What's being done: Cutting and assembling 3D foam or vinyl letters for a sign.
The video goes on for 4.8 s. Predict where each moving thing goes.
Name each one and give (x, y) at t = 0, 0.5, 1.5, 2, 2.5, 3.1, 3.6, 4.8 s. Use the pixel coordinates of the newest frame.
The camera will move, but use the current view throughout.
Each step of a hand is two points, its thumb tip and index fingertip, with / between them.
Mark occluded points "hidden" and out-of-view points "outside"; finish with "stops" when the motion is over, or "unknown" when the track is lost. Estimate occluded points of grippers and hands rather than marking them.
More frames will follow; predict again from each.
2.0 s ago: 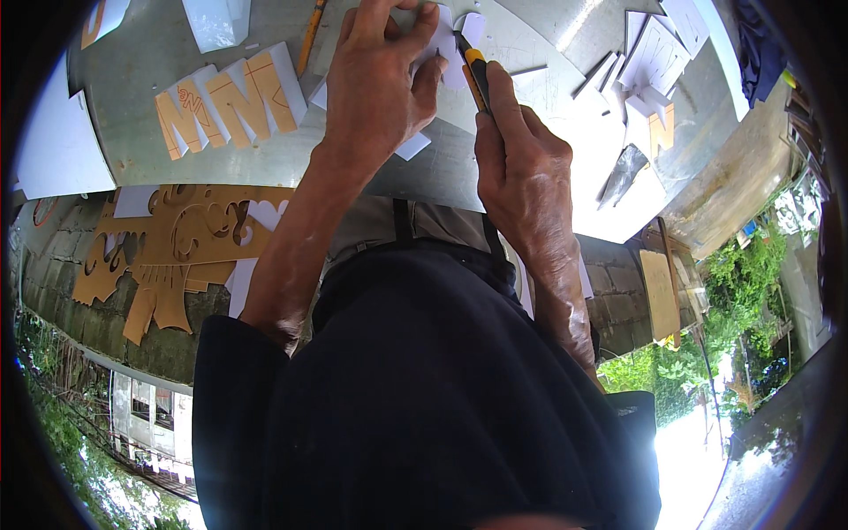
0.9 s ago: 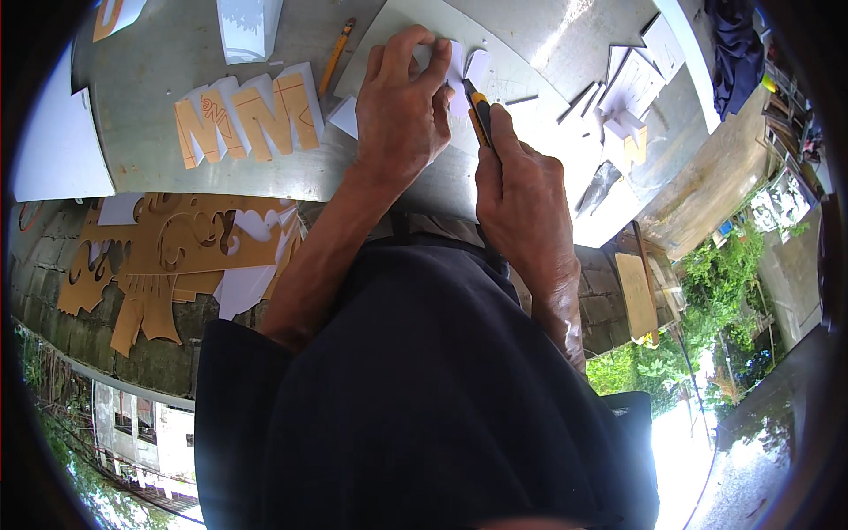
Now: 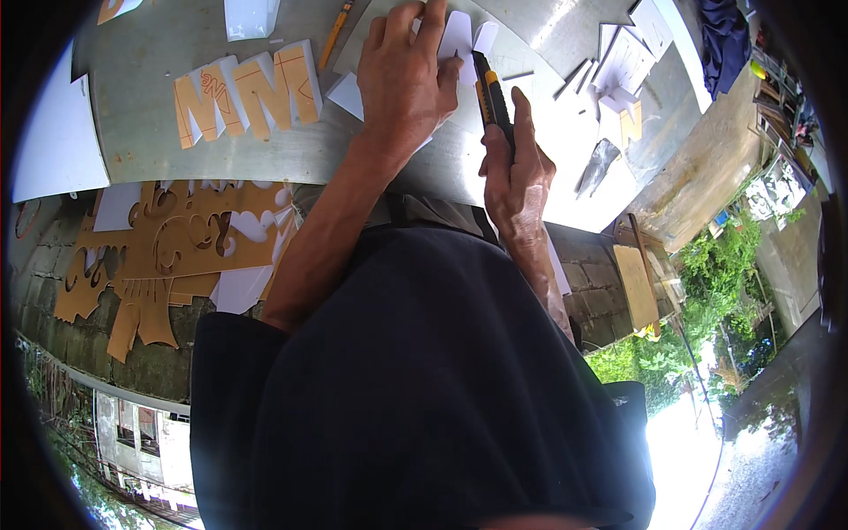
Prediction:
yellow and black utility knife: (492, 101) (501, 100) (560, 59) (590, 122) (675, 160) (612, 158) (584, 87) (521, 110)
flat white foam letter N: (462, 46) (484, 22) (502, 75) (522, 107) (511, 92) (534, 97) (501, 84) (454, 33)
left hand: (455, 59)/(459, 12) (473, 67)/(455, 22) (492, 62)/(505, 35) (521, 79)/(519, 64) (509, 70)/(510, 54) (526, 86)/(515, 66) (472, 70)/(470, 31) (429, 18)/outside
right hand: (494, 132)/(513, 96) (506, 125)/(513, 97) (527, 79)/(545, 43) (554, 117)/(588, 92) (636, 144)/(637, 129) (582, 157)/(575, 131) (542, 101)/(537, 81) (521, 130)/(523, 106)

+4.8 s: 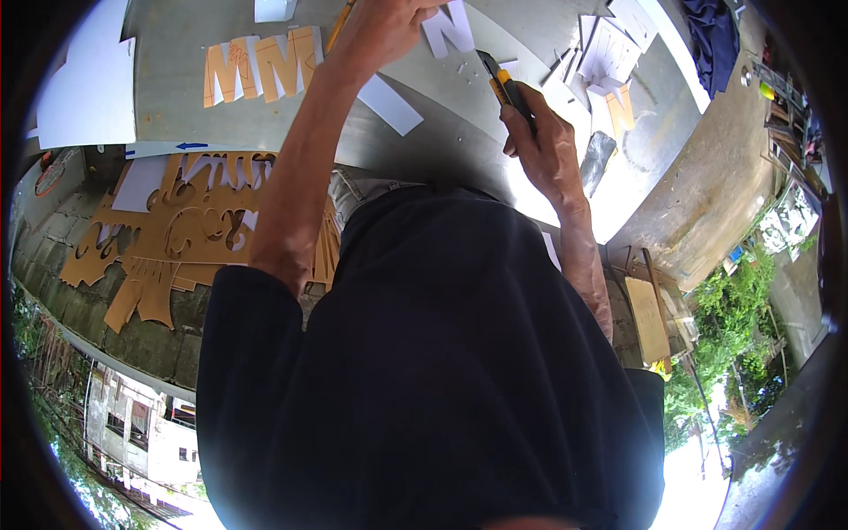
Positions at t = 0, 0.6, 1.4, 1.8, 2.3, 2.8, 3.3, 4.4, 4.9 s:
yellow and black utility knife: (507, 93) (486, 65) (483, 57) (482, 55) (479, 53) (476, 51) (476, 52) (479, 54) (484, 60)
left hand: (425, 15)/outside (430, 43)/outside (435, 48)/(444, 0) (435, 49)/(447, 1) (435, 48)/(445, 2) (437, 47)/(452, 9) (439, 44)/(451, 9) stops
right hand: (507, 110)/(511, 91) (489, 84)/(492, 48) (489, 73)/(486, 41) (490, 73)/(485, 40) (488, 72)/(483, 40) (489, 78)/(487, 40) (495, 86)/(488, 39) (497, 87)/(490, 40) (501, 93)/(494, 47)

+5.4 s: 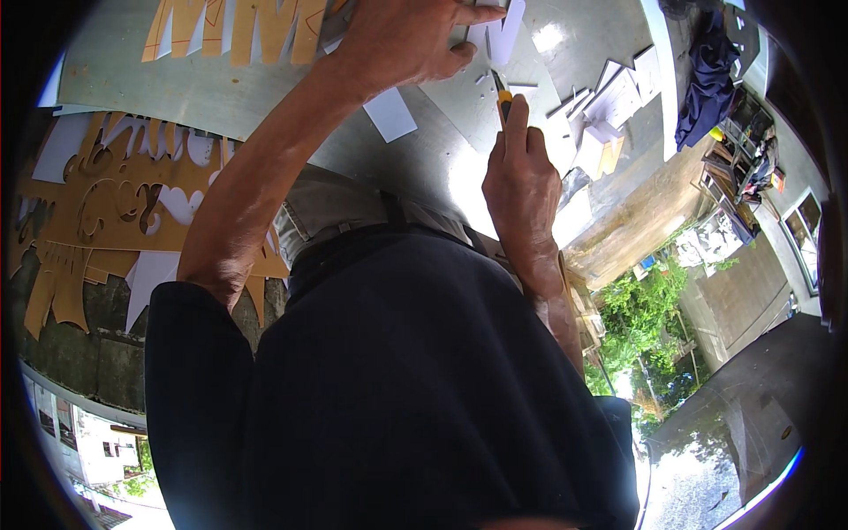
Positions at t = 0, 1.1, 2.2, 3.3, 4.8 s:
yellow and black utility knife: (505, 106) (517, 142) (492, 70) (481, 56) (474, 81)
flat white foam letter N: (497, 30) (419, 41) (441, 40) (449, 40) (453, 40)
left hand: (468, 49)/(495, 14) (407, 36)/(397, 15) (422, 68)/(441, 21) (436, 74)/(453, 30) (430, 71)/(446, 29)
right hand: (508, 140)/(522, 96) (521, 140)/(509, 125) (481, 101)/(511, 68) (472, 96)/(502, 55) (471, 119)/(484, 84)

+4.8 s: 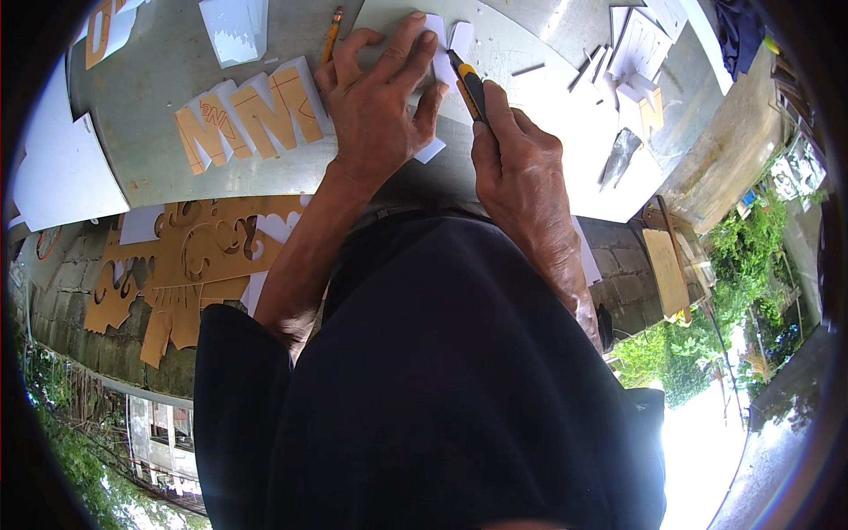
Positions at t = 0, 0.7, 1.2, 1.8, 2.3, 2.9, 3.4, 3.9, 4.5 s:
yellow and black utility knife: (472, 90) (494, 98) (489, 103) (577, 80) (543, 98) (646, 130) (616, 151) (614, 170) (619, 168)
flat white foam letter N: (444, 50) (451, 43) (458, 17) (484, 71) (490, 96) (486, 88) (520, 125) (554, 165) (545, 166)
left hand: (437, 86)/(430, 44) (441, 78)/(438, 31) (463, 56)/(447, 26) (455, 72)/(445, 55) (469, 95)/(457, 82) (451, 98)/(448, 73) (478, 117)/(486, 104) (504, 162)/(528, 167) (491, 162)/(513, 164)
right hand: (480, 129)/(483, 89) (503, 114)/(503, 79) (502, 118)/(494, 87) (545, 88)/(551, 51) (520, 102)/(543, 66) (617, 124)/(615, 109) (601, 156)/(584, 132) (598, 180)/(586, 144) (605, 181)/(595, 149)

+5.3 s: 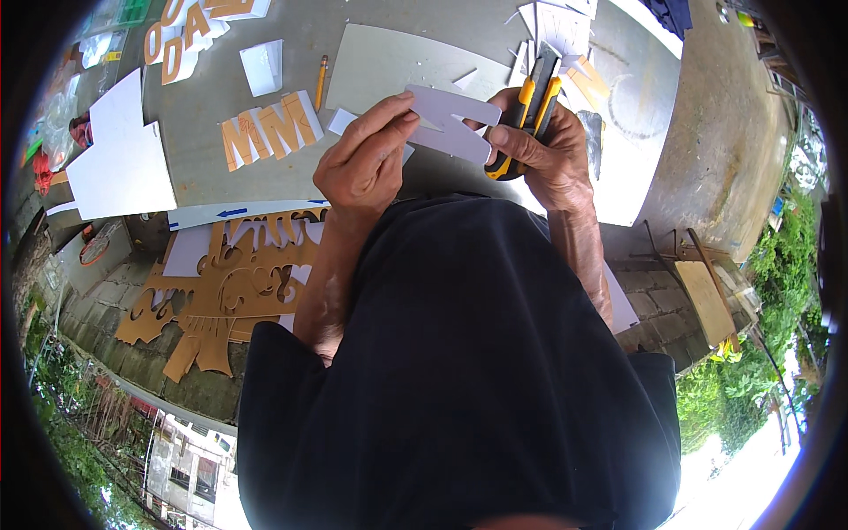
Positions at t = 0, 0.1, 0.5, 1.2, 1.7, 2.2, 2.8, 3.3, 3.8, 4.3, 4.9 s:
yellow and black utility knife: (531, 111) (532, 109) (509, 100) (495, 101) (525, 117) (582, 154) stops
flat white foam letter N: (450, 123) (450, 122) (434, 90) (425, 84) (444, 124) (505, 92) (618, 136) (624, 109) (523, 63) (509, 97) (500, 95)
3D letter N with tan face and white sides: (586, 81) (586, 81) (586, 81) (586, 81) (586, 81) (586, 81) (566, 70) (547, 60) (487, 58) (494, 96) (478, 97)
left hand: (405, 121)/(413, 114) (407, 121)/(414, 115) (421, 114)/(426, 108) (407, 104)/(419, 101) (432, 124)/(435, 127) (477, 99)/(484, 103) (567, 89)/(608, 81) (529, 34)/(546, 16) (481, 36)/(494, 13) (482, 65)/(518, 50) (457, 59)/(502, 62)
right hand: (491, 136)/(492, 107) (491, 136)/(492, 106) (489, 104)/(493, 94) (509, 113)/(513, 99) (453, 121)/(438, 87) (522, 114)/(502, 105) (628, 154)/(615, 142) (635, 132)/(621, 114) (501, 104)/(522, 70) (495, 140)/(534, 59) (486, 143)/(528, 64)

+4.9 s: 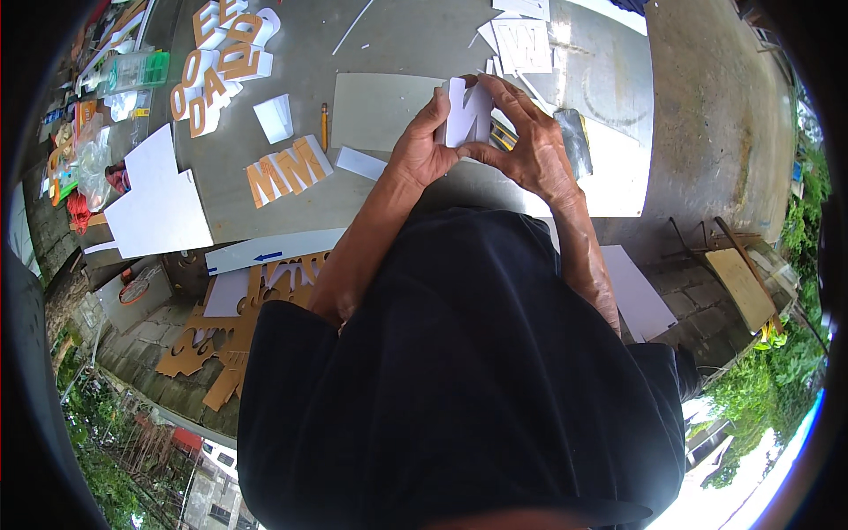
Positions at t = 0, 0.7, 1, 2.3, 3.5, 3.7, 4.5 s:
flat white foam letter N: (469, 111) (458, 119) (456, 119) (450, 129) (450, 129) (443, 125) (417, 109)
3D letter N with tan face and white sides: (450, 117) (454, 125) (453, 126) (448, 134) (437, 127) (437, 126) hidden
left hand: (425, 88)/(471, 82) (415, 105)/(467, 91) (409, 104)/(467, 91) (400, 124)/(452, 95) (415, 121)/(451, 99) (410, 119)/(445, 94) (366, 113)/(421, 68)
right hand: (463, 155)/(482, 78) (459, 171)/(484, 82) (466, 167)/(484, 80) (461, 174)/(493, 86) (462, 166)/(486, 87) (455, 166)/(483, 86) (454, 155)/(459, 140)

